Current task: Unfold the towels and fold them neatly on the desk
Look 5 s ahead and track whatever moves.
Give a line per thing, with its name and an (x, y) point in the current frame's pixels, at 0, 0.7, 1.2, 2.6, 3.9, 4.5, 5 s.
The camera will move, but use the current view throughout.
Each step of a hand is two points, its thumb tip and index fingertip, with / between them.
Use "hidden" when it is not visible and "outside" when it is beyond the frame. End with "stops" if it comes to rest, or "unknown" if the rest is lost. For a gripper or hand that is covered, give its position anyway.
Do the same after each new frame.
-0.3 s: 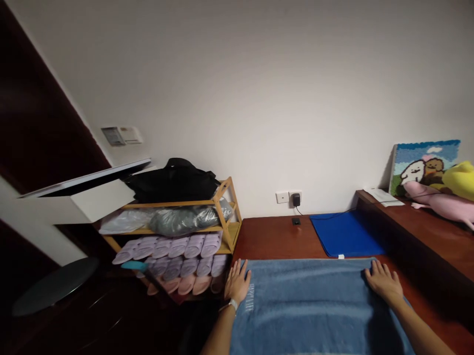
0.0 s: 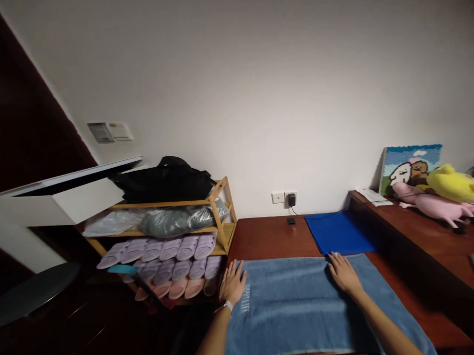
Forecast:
left hand: (243, 273)/(242, 261) (241, 272)/(241, 261) (241, 272)/(241, 262) (242, 271)/(242, 261) (242, 291)/(246, 280) (236, 295)/(238, 281) (237, 290)/(240, 277)
right hand: (332, 266)/(330, 256) (360, 268)/(359, 257) (314, 270)/(310, 258) (332, 278)/(328, 265) (366, 279)/(361, 268) (370, 286)/(364, 272) (372, 274)/(367, 264)

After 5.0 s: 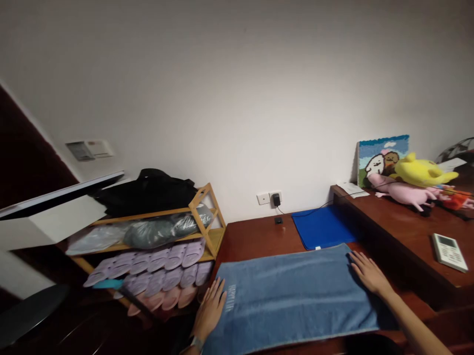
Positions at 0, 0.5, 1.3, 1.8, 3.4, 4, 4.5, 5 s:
gray-blue towel: (290, 294) (290, 294) (290, 294) (291, 287) (252, 302) (250, 300) (233, 314) (219, 320)
left hand: (224, 293)/(227, 280) (230, 275)/(232, 266) (390, 336)/(382, 319) (396, 326)/(400, 321) unknown
right hand: (352, 265)/(349, 255) (347, 255)/(343, 247) (352, 250)/(347, 245) (352, 248)/(347, 246) (219, 272)/(215, 276) (218, 274)/(214, 275) (236, 253)/(232, 256) (270, 248)/(272, 247)

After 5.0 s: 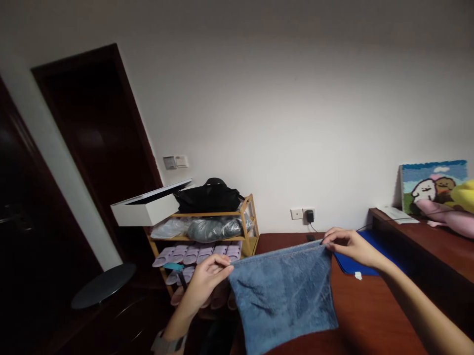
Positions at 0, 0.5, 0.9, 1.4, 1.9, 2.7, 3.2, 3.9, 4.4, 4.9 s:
gray-blue towel: (284, 296) (301, 306) (291, 303) (304, 307) (341, 297) (305, 301) stops
left hand: (233, 267)/(225, 269) (245, 267)/(243, 266) (240, 261)/(234, 260) (247, 264)/(244, 265) (287, 302)/(294, 312) (266, 329)/(270, 329) (260, 336)/(265, 341) (300, 325)/(300, 306) (300, 327)/(301, 307) (309, 343)/(312, 318)
right hand: (326, 245)/(323, 247) (347, 261)/(341, 263) (354, 268)/(346, 269) (369, 268)/(364, 273) (396, 253)/(384, 248) (314, 306)/(307, 298) (339, 329)/(335, 309) (351, 332)/(350, 319) (358, 344)/(353, 330) (359, 340)/(356, 335)

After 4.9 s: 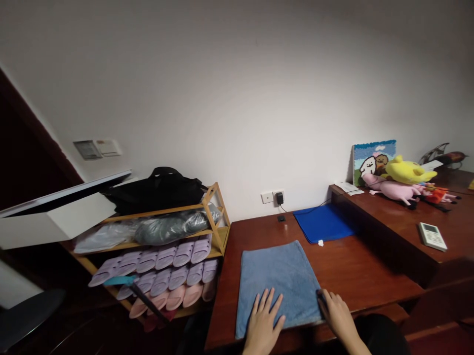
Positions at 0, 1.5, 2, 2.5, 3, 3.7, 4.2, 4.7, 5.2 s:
left hand: (281, 316)/(283, 294) (261, 258)/(258, 248) (294, 255)/(294, 246) (252, 261)/(249, 252) (251, 262)/(249, 252) (258, 259)/(255, 250) (253, 259)/(250, 251) (300, 271)/(297, 260) (251, 292)/(247, 279)
right hand: (321, 299)/(319, 295) (294, 252)/(294, 243) (295, 252)/(294, 243) (295, 251)/(295, 242) (295, 254)/(295, 245) (295, 254)/(296, 244) (294, 252)/(295, 244) (301, 271)/(301, 259) (301, 269)/(301, 257)

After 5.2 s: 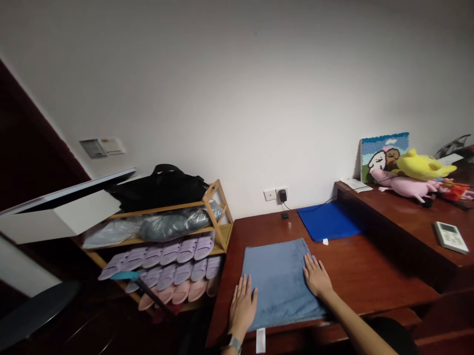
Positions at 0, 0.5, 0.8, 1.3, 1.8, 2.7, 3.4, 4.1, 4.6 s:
left hand: (253, 290)/(249, 277) (257, 288)/(255, 273) (310, 292)/(310, 276) (252, 320)/(254, 298) (249, 325)/(251, 305) (247, 306)/(241, 289) (264, 287)/(259, 272) (253, 278)/(248, 266) (253, 279)/(248, 267)
right hand: (304, 268)/(305, 256) (310, 292)/(309, 275) (311, 294)/(308, 277) (309, 291)/(307, 275) (312, 304)/(311, 286) (313, 306)/(313, 288) (304, 275)/(306, 262) (304, 276)/(305, 264) (295, 250)/(297, 241)

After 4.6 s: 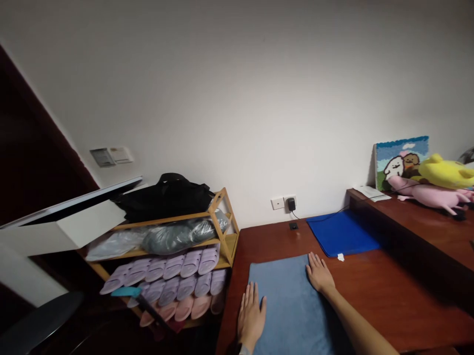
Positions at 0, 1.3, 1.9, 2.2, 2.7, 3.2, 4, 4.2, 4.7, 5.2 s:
left hand: (262, 297)/(256, 282) (257, 269)/(253, 260) (278, 282)/(274, 270) (256, 290)/(252, 276) (254, 288)/(252, 274) (312, 294)/(308, 278) (255, 315)/(254, 295) (288, 313)/(287, 290) (277, 330)/(274, 306) (255, 340)/(254, 313)
right hand: (307, 264)/(309, 253) (308, 265)/(310, 254) (308, 265)/(310, 254) (308, 264)/(310, 253) (318, 290)/(319, 275) (318, 290)/(317, 275) (326, 318)/(325, 298) (325, 320)/(324, 298) (325, 320)/(323, 299) (328, 330)/(325, 308)

